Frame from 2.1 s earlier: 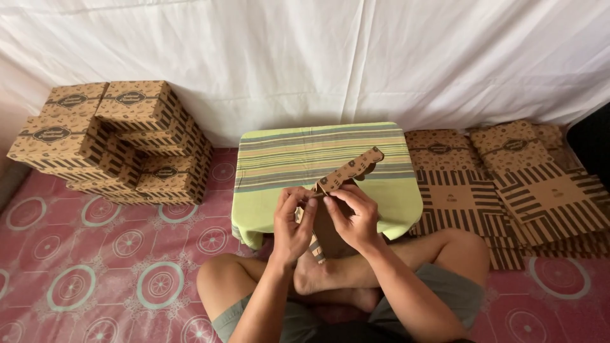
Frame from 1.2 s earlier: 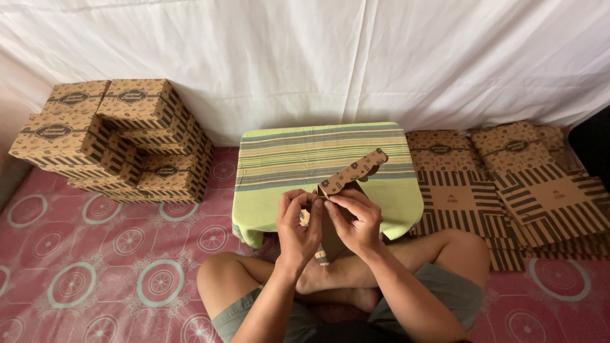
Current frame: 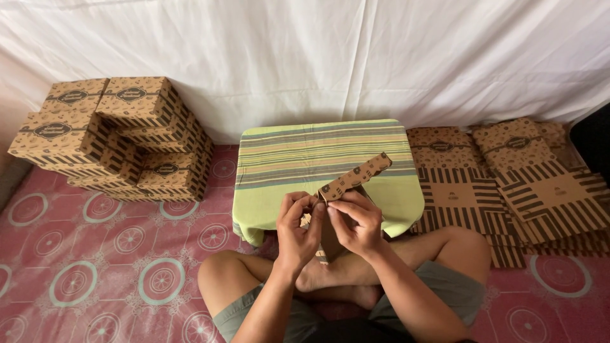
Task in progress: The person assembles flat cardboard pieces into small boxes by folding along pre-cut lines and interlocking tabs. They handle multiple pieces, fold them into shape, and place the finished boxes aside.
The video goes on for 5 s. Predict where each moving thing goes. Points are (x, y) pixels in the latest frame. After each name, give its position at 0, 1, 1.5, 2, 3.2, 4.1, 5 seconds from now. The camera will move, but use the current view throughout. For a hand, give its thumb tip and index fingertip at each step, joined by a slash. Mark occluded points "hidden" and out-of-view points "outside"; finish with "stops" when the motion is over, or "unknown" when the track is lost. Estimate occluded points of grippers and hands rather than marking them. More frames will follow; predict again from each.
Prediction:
printed brown cardboard box: (338, 205) (344, 209) (347, 205) (348, 188) (327, 197) (327, 197) (328, 185)
left hand: (321, 202)/(319, 204) (327, 207)/(316, 194) (316, 207)/(321, 200) (322, 209)/(322, 197) (297, 190)/(293, 184) (296, 172)/(275, 156) (291, 164)/(285, 151)
right hand: (328, 206)/(327, 206) (328, 198)/(328, 201) (326, 207)/(330, 213) (323, 204)/(333, 214) (342, 185)/(351, 183) (357, 162)/(361, 149) (361, 155)/(368, 146)

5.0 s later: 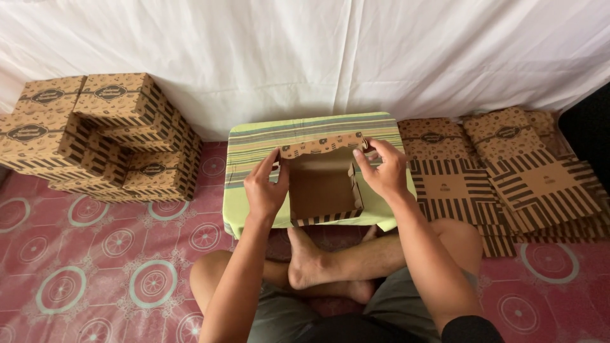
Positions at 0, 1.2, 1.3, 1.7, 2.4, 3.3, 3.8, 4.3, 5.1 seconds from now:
left hand: (284, 162)/(277, 149) (286, 182)/(286, 175) (287, 186)/(289, 171) (285, 201)/(286, 175) (307, 217)/(307, 197) (303, 216)/(284, 208) (299, 213)/(297, 212) (290, 166)/(286, 163) (291, 171)/(290, 169)
right hand: (355, 151)/(362, 142) (360, 173)/(362, 169) (361, 178)/(361, 168) (365, 189)/(363, 167) (360, 217)/(355, 187) (360, 206)/(362, 186) (362, 191)/(361, 181) (361, 192)/(360, 178) (355, 186)/(356, 171)

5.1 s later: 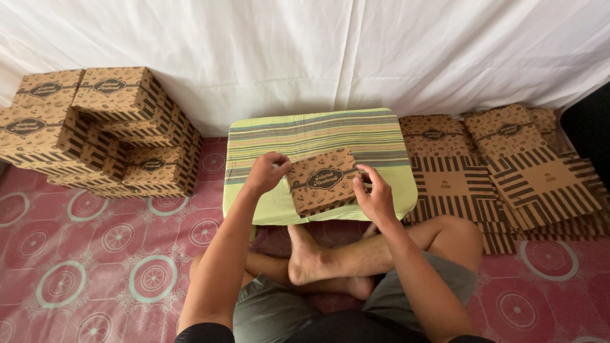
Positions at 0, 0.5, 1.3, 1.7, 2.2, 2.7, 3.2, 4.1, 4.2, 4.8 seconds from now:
left hand: (291, 166)/(290, 164) (297, 163)/(297, 161) (312, 156)/(310, 156) (324, 154)/(322, 154) (333, 150)/(331, 153) (347, 146)/(342, 149) (351, 147)/(348, 149) (292, 202)/(296, 195) (294, 206)/(298, 197) (296, 206)/(299, 205)
right hand: (354, 181)/(355, 166) (355, 181)/(356, 166) (356, 180)/(359, 165) (355, 179)/(359, 165) (354, 178)/(358, 164) (352, 177)/(356, 163) (350, 178)/(355, 167) (305, 207)/(300, 206) (303, 205)/(301, 204) (302, 204)/(301, 204)

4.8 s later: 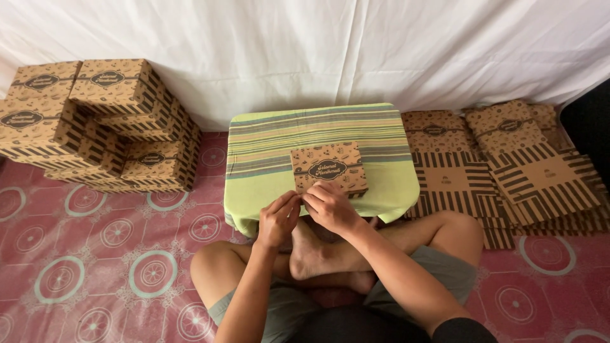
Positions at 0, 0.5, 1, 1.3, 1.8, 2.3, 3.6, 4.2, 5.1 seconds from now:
left hand: (298, 200)/(301, 198) (299, 198)/(301, 197) (299, 199)/(302, 198) (299, 199)/(301, 198) (300, 199)/(302, 198) (300, 199)/(302, 197) (300, 198)/(301, 196) (302, 194)/(291, 186) (290, 150)/(280, 143)
right hand: (303, 198)/(303, 198) (309, 196)/(307, 196) (312, 196)/(309, 197) (317, 195)/(311, 195) (319, 194)/(316, 194) (333, 191)/(326, 191) (354, 177)/(346, 178) (361, 178)/(368, 166) (349, 142)/(348, 139)

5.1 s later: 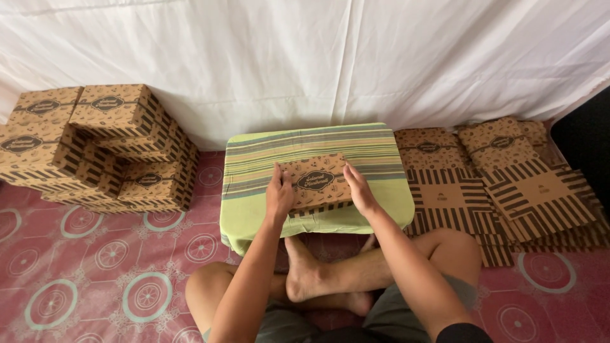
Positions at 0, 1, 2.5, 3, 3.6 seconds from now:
printed brown cardboard box: (315, 184) (315, 182) (137, 174) stops
left hand: (286, 171)/(276, 164) (295, 170)/(286, 166) (161, 170)/(120, 195) (174, 185)/(127, 187) (186, 195)/(177, 193)
right hand: (344, 163)/(343, 159) (337, 171)/(340, 161) (361, 216)/(366, 201) (352, 216)/(360, 201) (346, 216)/(354, 202)

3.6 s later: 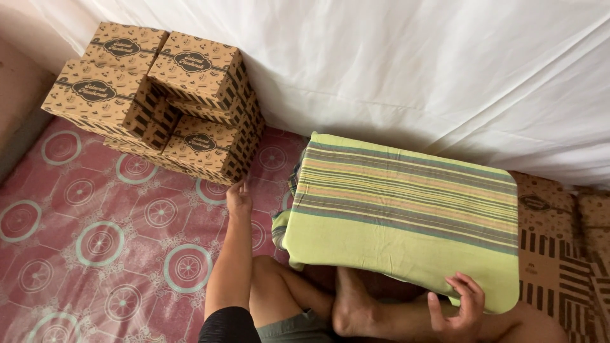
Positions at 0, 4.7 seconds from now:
flat die-cut cardboard box blank: (600, 243) outside
left hand: (242, 181)/(233, 174) (325, 289)/(323, 284)
right hand: (432, 292)/(447, 279) outside

